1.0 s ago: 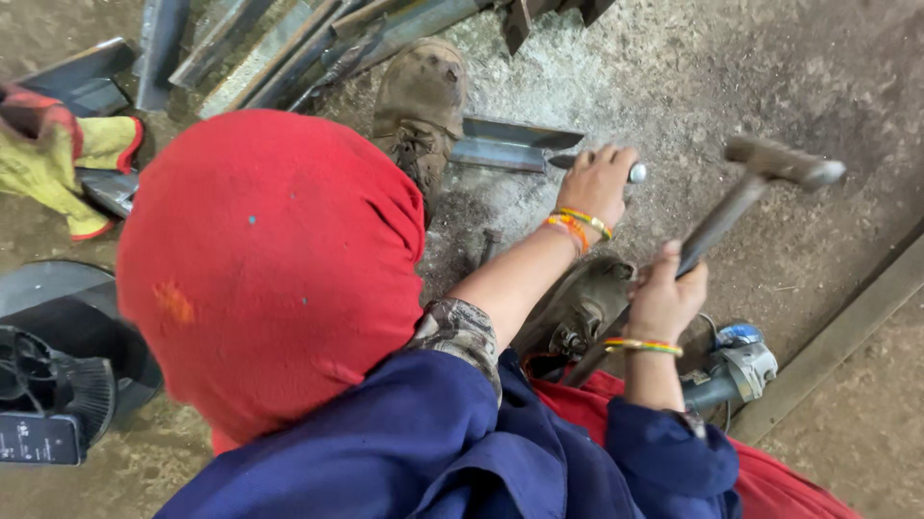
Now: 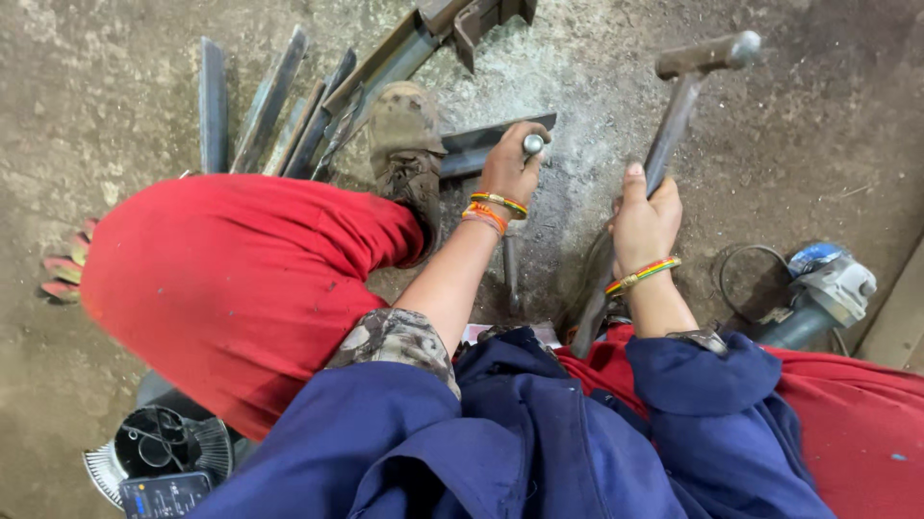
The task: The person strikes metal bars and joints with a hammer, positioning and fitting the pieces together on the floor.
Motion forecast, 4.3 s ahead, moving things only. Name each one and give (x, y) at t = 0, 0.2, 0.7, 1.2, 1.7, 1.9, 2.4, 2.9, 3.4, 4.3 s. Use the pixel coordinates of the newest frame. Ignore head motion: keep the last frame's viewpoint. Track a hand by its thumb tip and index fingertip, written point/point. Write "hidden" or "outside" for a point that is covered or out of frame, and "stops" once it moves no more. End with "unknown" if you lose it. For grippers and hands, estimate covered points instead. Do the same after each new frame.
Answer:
long-handled metal hammer: (666, 141) (679, 149) (674, 173) (654, 160) (597, 160) (641, 133) (681, 147) (598, 149) (681, 130) (664, 136)
steel chisel: (528, 147) (565, 159) (568, 152) (561, 131) (558, 128) (556, 121) (553, 115) (550, 116) (558, 132) (566, 118)
left hand: (538, 156)/(542, 137) (567, 170)/(582, 152) (578, 169)/(593, 146) (577, 142)/(578, 115) (574, 134)/(570, 111) (577, 125)/(574, 106) (580, 119)/(572, 98) (571, 120)/(566, 103) (589, 145)/(586, 123) (599, 127)/(595, 105)
right hand: (634, 167)/(633, 185) (646, 174)/(644, 191) (646, 192)/(643, 212) (606, 199)/(615, 215) (575, 194)/(593, 219) (615, 178)/(619, 192) (638, 173)/(644, 189) (598, 185)/(606, 200) (657, 147)/(658, 172) (634, 157)/(642, 179)

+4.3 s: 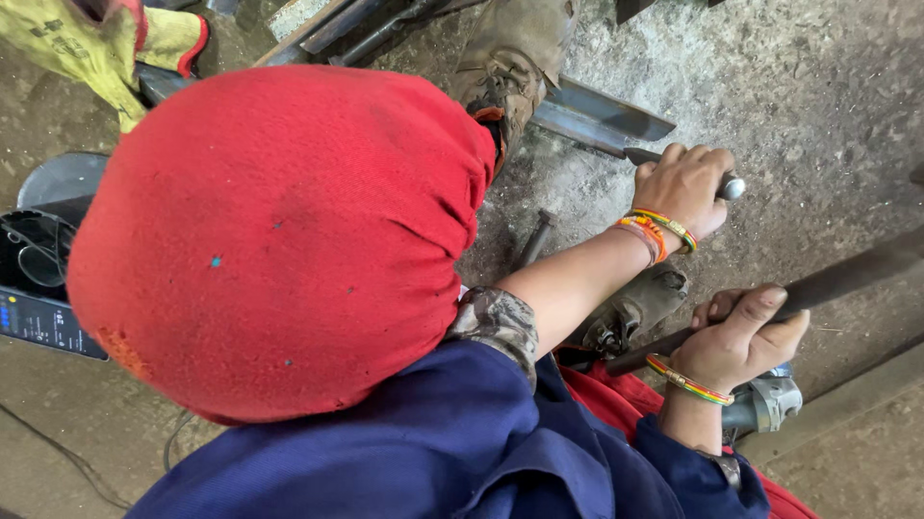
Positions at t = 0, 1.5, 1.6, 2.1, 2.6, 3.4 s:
long-handled metal hammer: (823, 285) (811, 296) (759, 262) (704, 252) (706, 248) (828, 296)
steel chisel: (684, 172) (680, 158) (676, 160) (667, 172) (663, 165) (678, 169)
left hand: (715, 201)/(724, 177) (712, 180)/(717, 158) (708, 184)/(712, 164) (693, 203)/(700, 172) (695, 181)/(703, 156) (705, 187)/(713, 171)
right hand: (782, 290)/(759, 303) (752, 308)/(732, 310) (707, 275)/(700, 291) (670, 271)/(674, 288) (664, 271)/(661, 289) (786, 302)/(756, 311)

